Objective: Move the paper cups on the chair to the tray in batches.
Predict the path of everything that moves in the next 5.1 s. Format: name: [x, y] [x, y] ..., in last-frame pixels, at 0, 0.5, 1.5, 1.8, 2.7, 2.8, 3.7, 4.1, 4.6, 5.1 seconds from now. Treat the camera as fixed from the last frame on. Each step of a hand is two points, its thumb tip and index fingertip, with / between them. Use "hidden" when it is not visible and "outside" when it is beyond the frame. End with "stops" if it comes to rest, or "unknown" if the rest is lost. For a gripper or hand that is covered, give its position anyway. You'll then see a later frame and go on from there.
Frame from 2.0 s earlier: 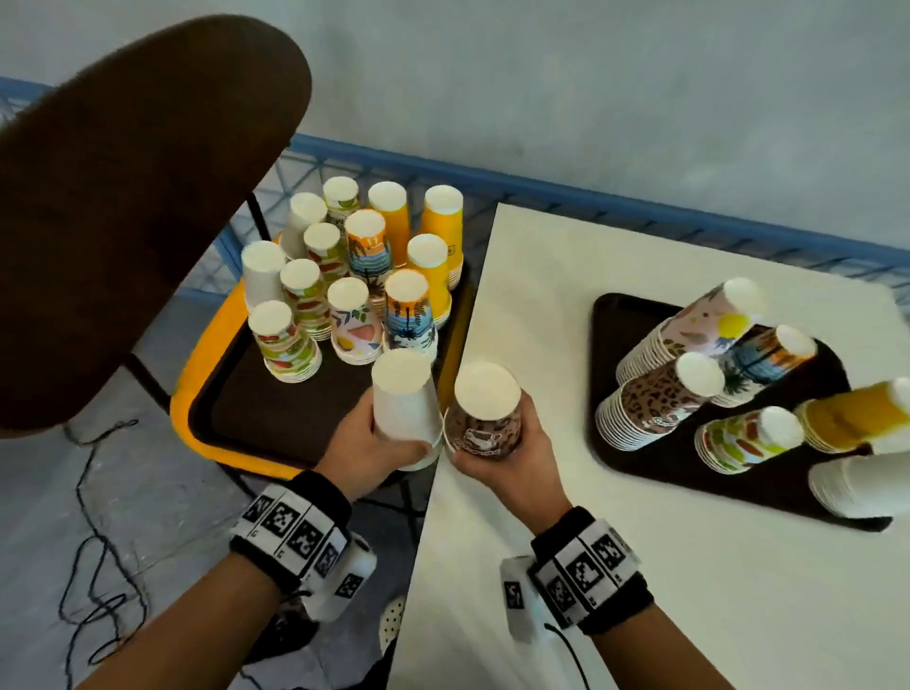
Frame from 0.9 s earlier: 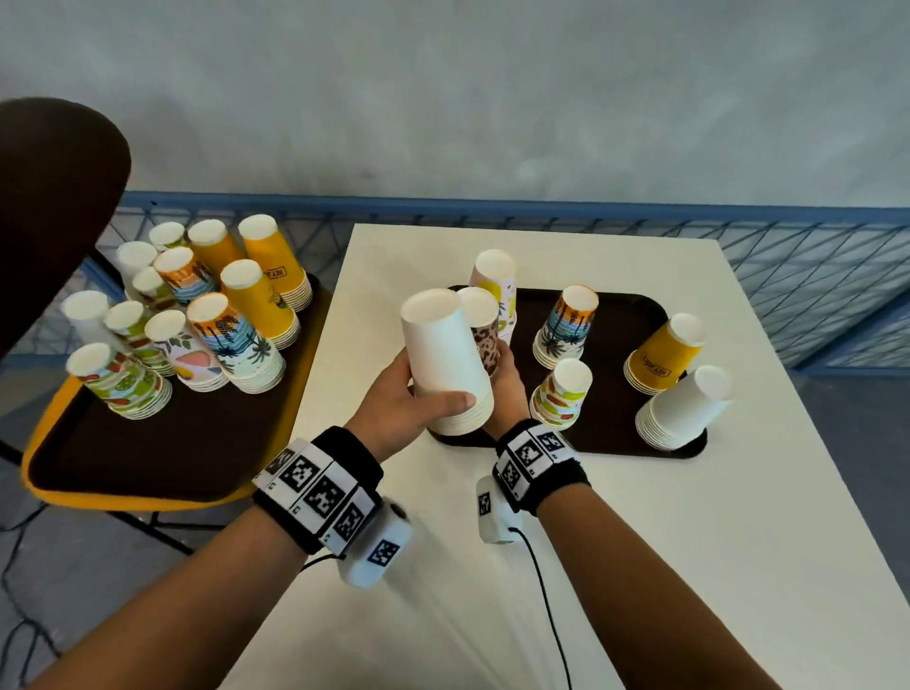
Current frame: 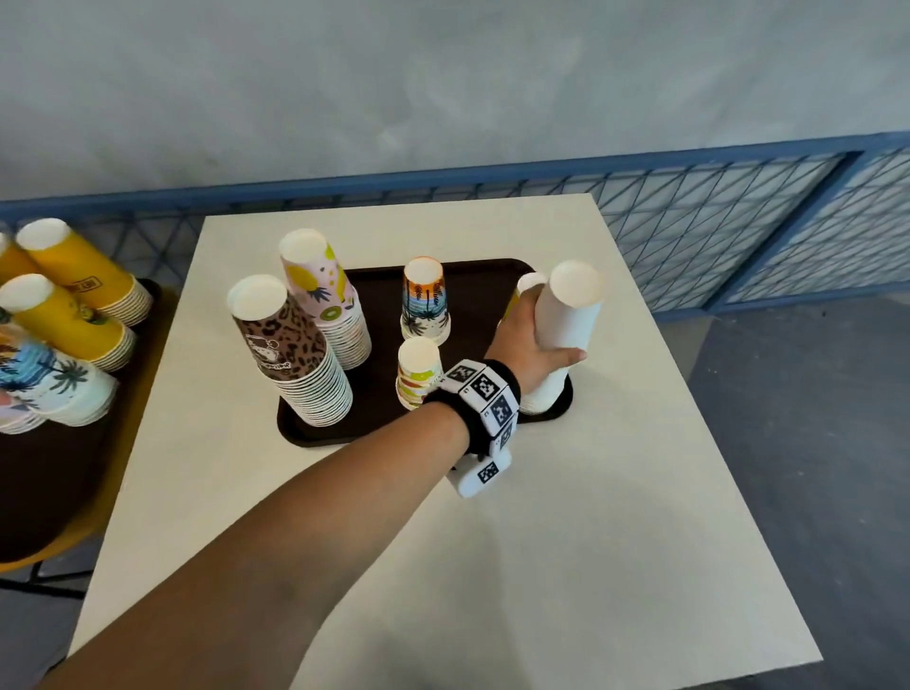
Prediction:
stack of green fruit-print cups: outside outside outside outside outside outside [260, 456] [375, 349] [419, 353] [412, 365]
stack of palm-print cups: [50, 378] [50, 378] [50, 378] [50, 378] [5, 428] outside [354, 439] [511, 321] [473, 231] [431, 289]

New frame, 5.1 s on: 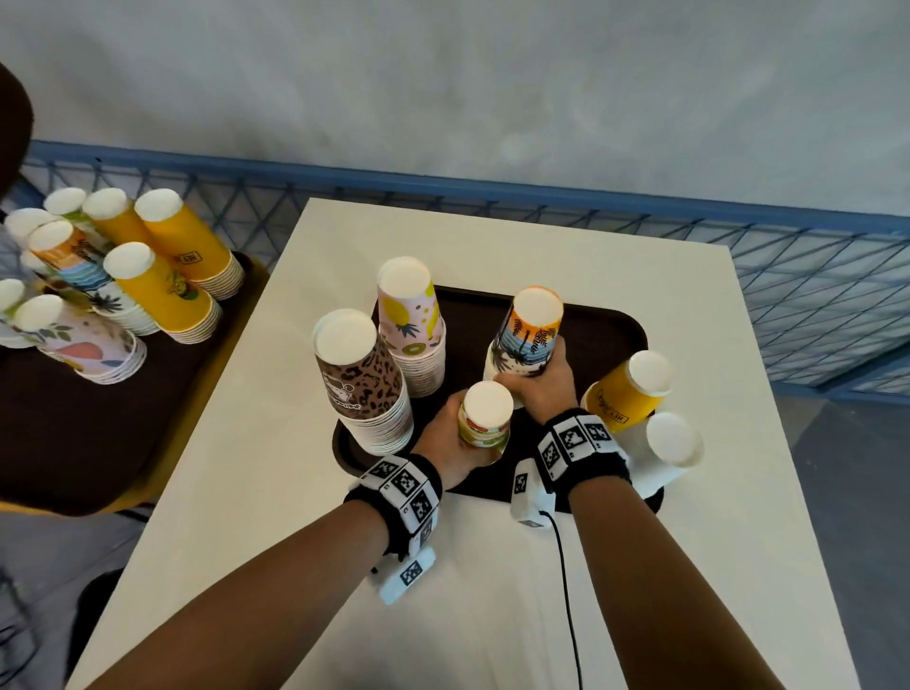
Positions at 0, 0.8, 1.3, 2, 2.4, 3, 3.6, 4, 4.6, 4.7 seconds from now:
stack of white paper cups: outside outside outside outside [17, 304] outside [223, 505] [398, 509] [652, 418] [684, 416]
stack of pink fruit-print cups: [81, 340] [81, 340] [81, 340] [88, 340] [105, 359] [109, 398] [354, 514] [521, 525] [684, 539] [703, 535]
left hand: [500, 453]/[475, 390] [432, 525]/[430, 486] [89, 473]/[95, 436] outside [29, 329]/[6, 288] outside [189, 574]/[238, 469] [405, 593]/[409, 480] [659, 482]/[623, 388] [703, 473]/[667, 374]
right hand: [495, 382]/[535, 337] [471, 523]/[469, 508] [186, 481]/[191, 460] [31, 355]/[77, 310] [42, 380]/[91, 333] [25, 427]/[74, 374] [294, 563]/[320, 496] [468, 576]/[508, 516] [639, 561]/[694, 515] [665, 549]/[724, 525]

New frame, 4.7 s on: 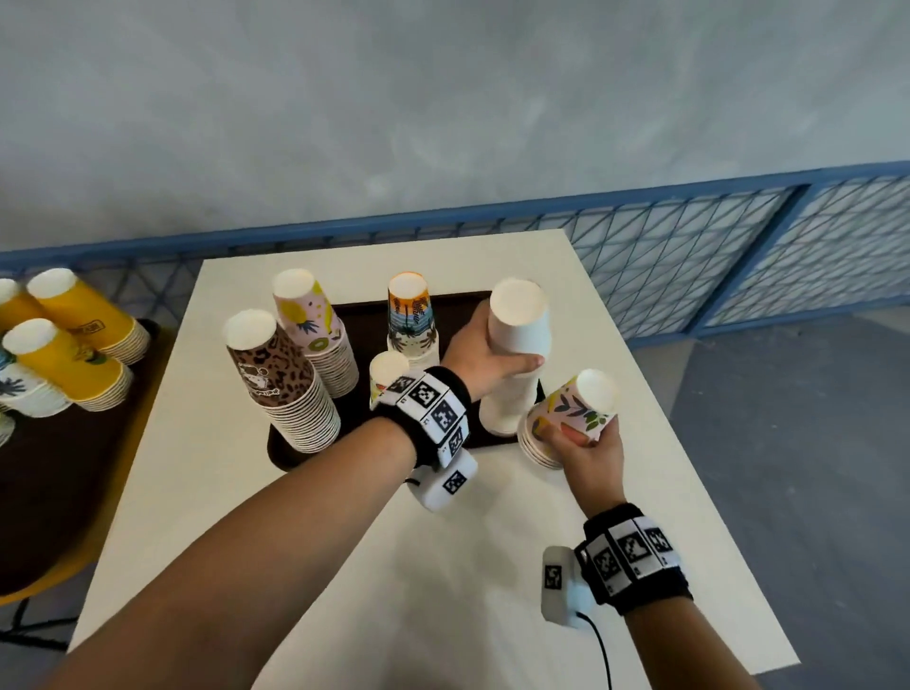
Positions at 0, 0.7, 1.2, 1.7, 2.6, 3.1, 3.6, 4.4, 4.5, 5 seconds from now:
stack of white paper cups: [519, 327] [521, 362] stops
stack of pink fruit-print cups: [569, 418] [544, 421] [386, 417] hidden hidden [301, 296] stops
stack of yellow paper cups: [68, 364] [68, 364] [68, 364] [68, 364] [68, 364] [68, 364] [68, 364] [59, 407] [52, 419] [35, 444]
left hand: [538, 360]/[504, 306] [494, 426]/[476, 360] [407, 460]/[400, 404] unknown
right hand: [539, 430]/[572, 400] [513, 439]/[547, 396] [400, 481]/[413, 421] unknown

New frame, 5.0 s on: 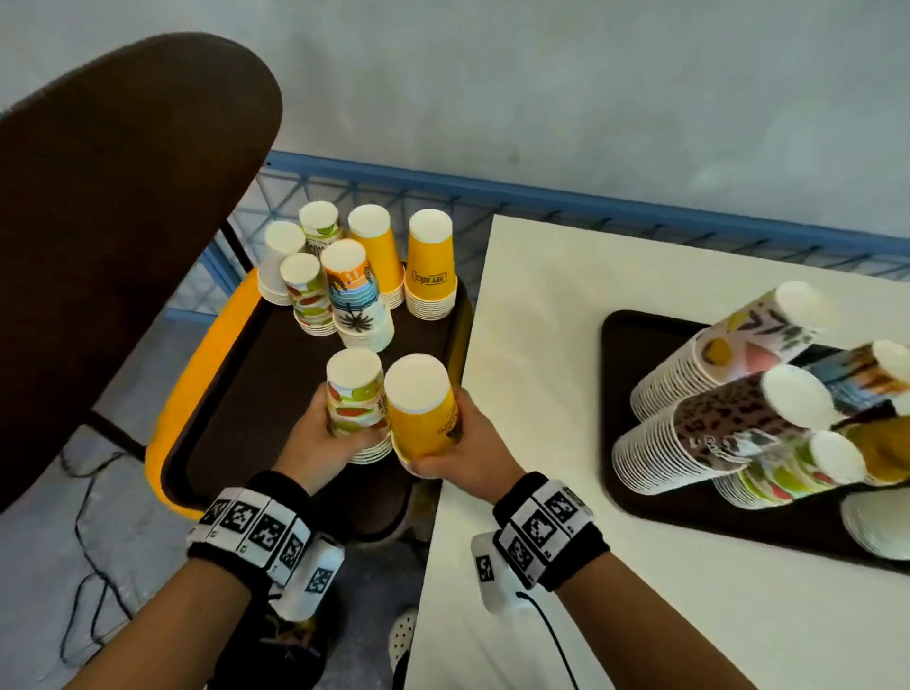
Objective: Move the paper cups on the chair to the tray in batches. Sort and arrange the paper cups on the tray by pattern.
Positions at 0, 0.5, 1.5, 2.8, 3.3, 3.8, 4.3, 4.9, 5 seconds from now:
stack of green fruit-print cups: [358, 404] [638, 580] outside [839, 472] stops
stack of yellow paper cups: [422, 413] [722, 581] outside hidden outside stops
left hand: [394, 438]/[366, 385] [690, 662]/[629, 544] outside/[903, 428] unknown
right hand: [408, 467]/[428, 388] [716, 671]/[715, 549] outside unknown

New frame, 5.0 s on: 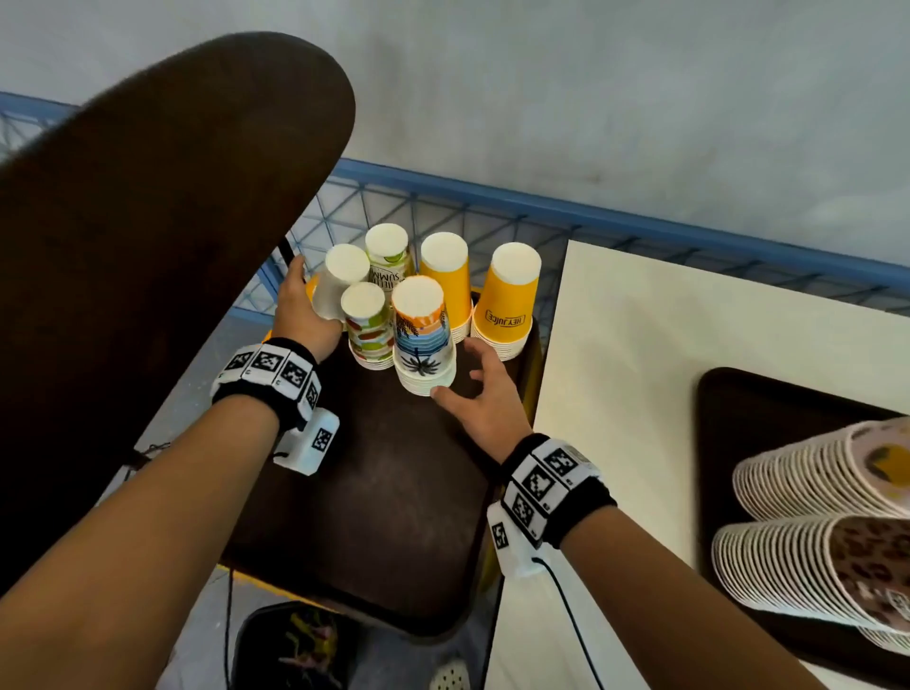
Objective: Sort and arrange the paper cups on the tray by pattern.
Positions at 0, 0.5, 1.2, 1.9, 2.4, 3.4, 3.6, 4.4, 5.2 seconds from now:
stack of white paper cups: [338, 280] [342, 279] [308, 393] outside outside outside outside hidden hidden
stack of palm-print cups: [424, 334] [422, 334] [436, 410] outside outside outside outside outside outside
left hand: [353, 303]/[298, 256] [350, 323]/[334, 255] [334, 421]/[287, 366] outside/[675, 629] outside outside outside unknown
right hand: [431, 389]/[462, 339] [395, 379]/[431, 313] [416, 465]/[443, 388] outside/[872, 686] outside outside outside unknown

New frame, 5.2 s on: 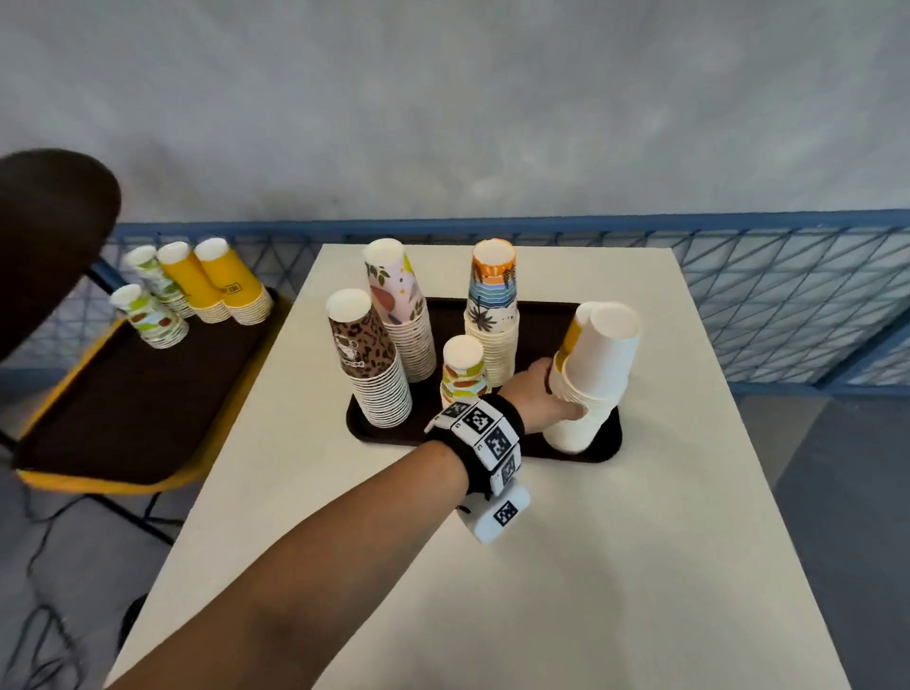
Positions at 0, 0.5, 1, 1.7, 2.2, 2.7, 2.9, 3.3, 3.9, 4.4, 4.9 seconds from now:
stack of yellow paper cups: [193, 282] [193, 282] [193, 282] [198, 288] [177, 334] [161, 349] [145, 351] [165, 377] [335, 448] [460, 435] [484, 294]
stack of yellow paper cups: [233, 280] [233, 280] [233, 280] [233, 280] [222, 303] [204, 322] [191, 322] [219, 345] [457, 416] [654, 454] [739, 302]

